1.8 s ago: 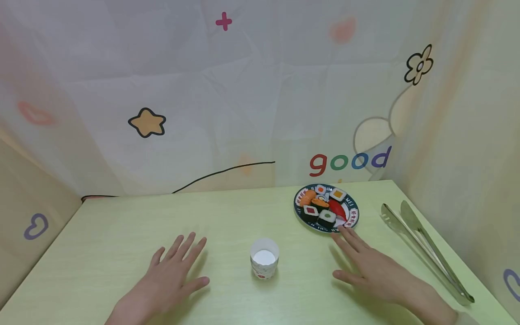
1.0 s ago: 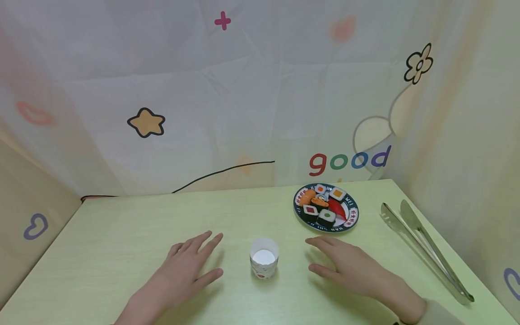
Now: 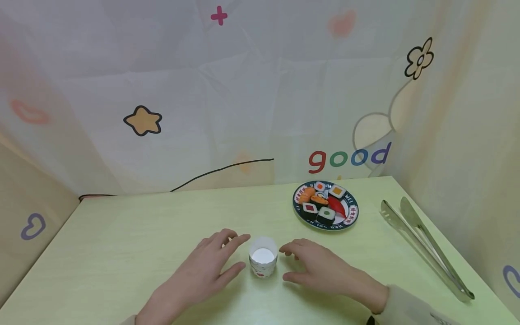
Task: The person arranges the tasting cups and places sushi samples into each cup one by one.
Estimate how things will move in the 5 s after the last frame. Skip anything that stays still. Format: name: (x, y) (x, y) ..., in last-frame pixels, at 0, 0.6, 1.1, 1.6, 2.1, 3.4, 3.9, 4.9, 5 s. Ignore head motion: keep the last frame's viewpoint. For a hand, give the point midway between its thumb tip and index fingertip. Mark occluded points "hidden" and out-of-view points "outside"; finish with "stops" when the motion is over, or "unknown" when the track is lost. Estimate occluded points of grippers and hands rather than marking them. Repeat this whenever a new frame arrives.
left hand: (250, 245) (259, 251) (258, 258) (258, 255) stops
right hand: (282, 258) (272, 257) (267, 257) stops

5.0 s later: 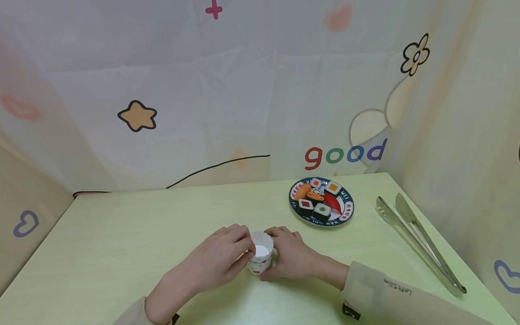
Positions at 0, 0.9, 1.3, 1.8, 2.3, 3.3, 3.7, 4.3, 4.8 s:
white patterned paper cup: (260, 248) (258, 248) (258, 248) (259, 247) (259, 247) (259, 245) (259, 244) (258, 242) (253, 233)
left hand: (254, 249) (253, 251) (252, 250) (253, 250) (252, 249) (257, 247) (257, 243) (256, 244) (251, 236)

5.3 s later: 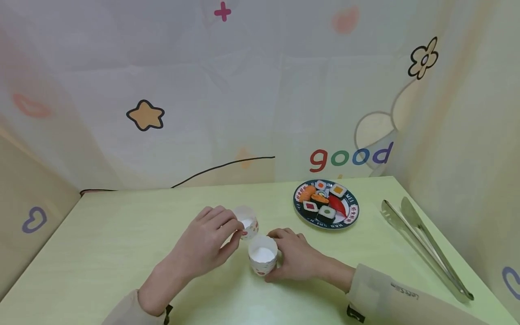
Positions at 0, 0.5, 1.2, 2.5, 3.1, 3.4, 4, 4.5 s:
white patterned paper cup: (245, 223) (231, 221) (214, 230) (198, 228) stops
left hand: (244, 226) (233, 225) (217, 230) (208, 226) (236, 231) (252, 244) (256, 254) (257, 256)

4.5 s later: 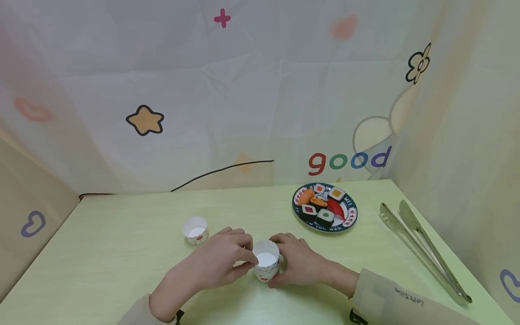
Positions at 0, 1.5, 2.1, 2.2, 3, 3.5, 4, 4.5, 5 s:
white patterned paper cup: (266, 257) (266, 249) (258, 237) (255, 231) (230, 216) (227, 225) stops
left hand: (256, 259) (259, 252) (252, 239) (248, 235) (228, 219) (227, 228) (225, 232) (234, 226) (266, 245)

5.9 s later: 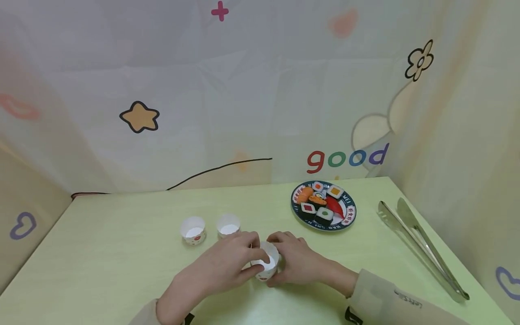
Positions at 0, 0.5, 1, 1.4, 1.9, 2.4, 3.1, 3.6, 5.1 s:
white patterned paper cup: (265, 258) (266, 259) (266, 259) (267, 256) (271, 245) (260, 218) (259, 220) (257, 224) (256, 225)
stack of white paper cups: (265, 264) (265, 264) (265, 264) (266, 266) (269, 268) (271, 265) (272, 265) (273, 264) (279, 270)
left hand: (267, 261) (260, 263) (258, 262) (258, 260) (262, 247) (256, 224) (256, 225) (255, 227) (265, 241)
right hand: (265, 261) (266, 260) (267, 260) (268, 260) (271, 259) (273, 259) (274, 259) (274, 260) (281, 267)

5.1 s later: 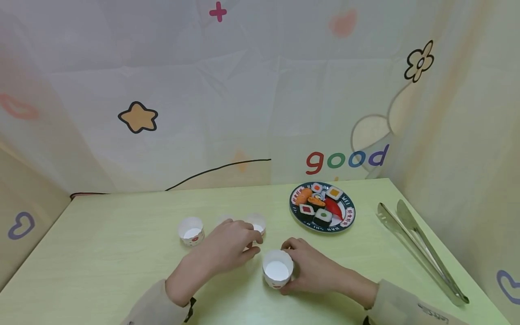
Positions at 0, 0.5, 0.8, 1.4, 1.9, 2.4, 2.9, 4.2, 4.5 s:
white patterned paper cup: (277, 267) (279, 268) (279, 268) (282, 269) (282, 269) (282, 268) (284, 265) (284, 241) (279, 236)
left hand: (262, 242) (267, 248) (268, 249) (272, 268) (270, 268) (271, 270) (276, 267) (276, 243) (275, 236)

